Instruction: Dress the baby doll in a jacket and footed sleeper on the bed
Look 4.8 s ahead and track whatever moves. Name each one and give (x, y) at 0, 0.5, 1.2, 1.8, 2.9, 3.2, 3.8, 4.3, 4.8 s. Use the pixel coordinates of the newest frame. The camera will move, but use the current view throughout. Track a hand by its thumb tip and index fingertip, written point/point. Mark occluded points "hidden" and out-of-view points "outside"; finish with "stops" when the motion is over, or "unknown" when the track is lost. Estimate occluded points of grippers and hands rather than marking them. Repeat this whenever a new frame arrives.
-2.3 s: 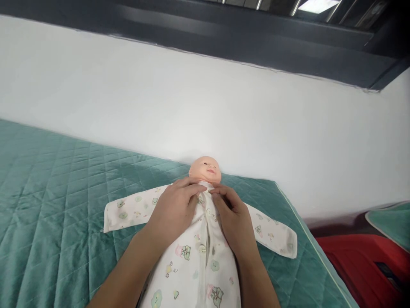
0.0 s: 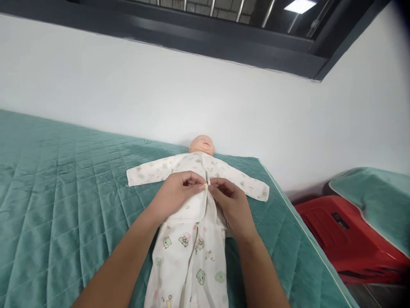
white printed baby jacket: (200, 188) (200, 190) (201, 186) (198, 177) (195, 186) (197, 185) (197, 185) (196, 184) (197, 187)
white sleeper with green animal print: (191, 264) (191, 264) (191, 264) (191, 264) (191, 264) (191, 264) (191, 264) (191, 264) (180, 268)
left hand: (206, 185)/(206, 186) (205, 184)/(204, 187) (203, 187)/(201, 189) (200, 188)/(200, 186) (170, 166)/(172, 158) (161, 170)/(159, 157) (111, 209)/(110, 193) (175, 222)/(180, 204) (158, 244)/(169, 240)
right hand: (210, 185)/(208, 183) (209, 189)/(207, 185) (202, 196)/(203, 186) (200, 200)/(198, 185) (222, 181)/(220, 177) (223, 184)/(222, 171) (253, 238)/(253, 222) (208, 222)/(206, 210) (187, 264)/(184, 255)

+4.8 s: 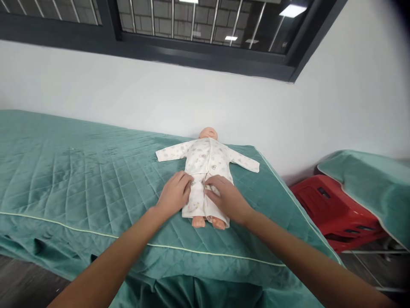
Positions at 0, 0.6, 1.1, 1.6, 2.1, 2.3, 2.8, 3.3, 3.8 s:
white sleeper with green animal print: (202, 197) (204, 194) (210, 199) (210, 193) (214, 202) (208, 201) stops
left hand: (188, 183)/(194, 182) (187, 212)/(189, 211) (198, 224)/(200, 215) (213, 214)/(212, 212) (217, 225)/(216, 219) (183, 194)/(182, 182) (165, 160)/(158, 148) (163, 153)/(163, 145) (162, 153)/(163, 149)
right hand: (207, 189)/(204, 187) (204, 215)/(204, 217) (227, 222)/(221, 205) (223, 219)/(229, 223) (238, 235)/(235, 234) (247, 223)/(241, 214) (248, 178)/(260, 170) (245, 166)/(251, 159) (246, 165)/(253, 159)

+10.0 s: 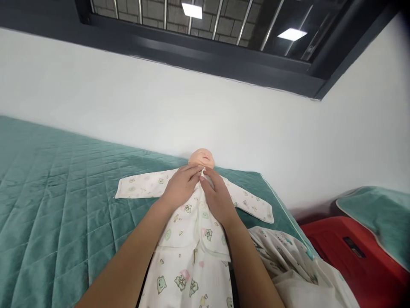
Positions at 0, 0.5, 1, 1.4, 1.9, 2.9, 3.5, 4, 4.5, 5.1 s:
left hand: (199, 172)/(206, 168) (198, 173)/(206, 169) (199, 174)/(208, 173) (201, 174)/(207, 175) (202, 176)/(210, 177) (200, 178)/(211, 176) (203, 172)/(207, 170) (200, 171)/(200, 173) stops
right hand: (203, 177)/(201, 170) (202, 178)/(200, 170) (204, 176)/(206, 169) (206, 188)/(209, 177) (208, 197)/(212, 181) (208, 197)/(211, 181) (207, 195)/(210, 181) (207, 194)/(209, 180) (209, 191)/(210, 178) (203, 172)/(200, 172)

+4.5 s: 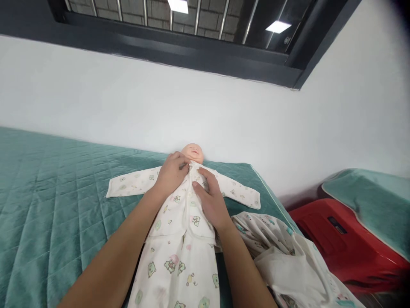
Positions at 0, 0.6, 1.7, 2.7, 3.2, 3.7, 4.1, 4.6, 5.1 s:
white printed baby jacket: (186, 204) (187, 204) (186, 205) (190, 203) (186, 205) (186, 201) (193, 201) (223, 203) (226, 205)
left hand: (187, 165)/(193, 164) (186, 166)/(191, 166) (189, 174)/(194, 178) (191, 183)/(194, 188) (187, 196)/(191, 196) (186, 196)/(191, 195) (185, 196)/(187, 196) (158, 178)/(153, 175) (134, 181)/(143, 174)
right hand: (197, 182)/(198, 170) (191, 165)/(189, 166) (198, 187)/(196, 176) (197, 193)/(200, 180) (191, 195)/(197, 181) (193, 193)/(187, 185) (212, 185)/(214, 183) (221, 176)/(214, 179) (236, 189)/(236, 183)

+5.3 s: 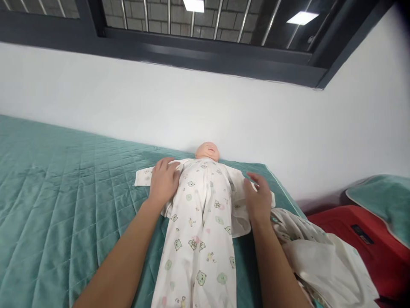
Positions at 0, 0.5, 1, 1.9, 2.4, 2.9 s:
white printed baby jacket: (238, 201) (237, 195) (171, 189) (170, 192) stops
baby doll: (203, 205) (203, 205) (203, 205) (210, 204) (213, 202) (212, 202)
left hand: (175, 172)/(179, 165) (172, 170)/(178, 164) (165, 172)/(168, 165) (167, 176)/(166, 165) (166, 182)/(164, 172) (165, 169)/(159, 168)
right hand: (246, 182)/(246, 174) (233, 190)/(230, 174) (233, 179)/(230, 169) (176, 172)/(169, 167) (183, 164)/(178, 164) (179, 166)/(174, 162)

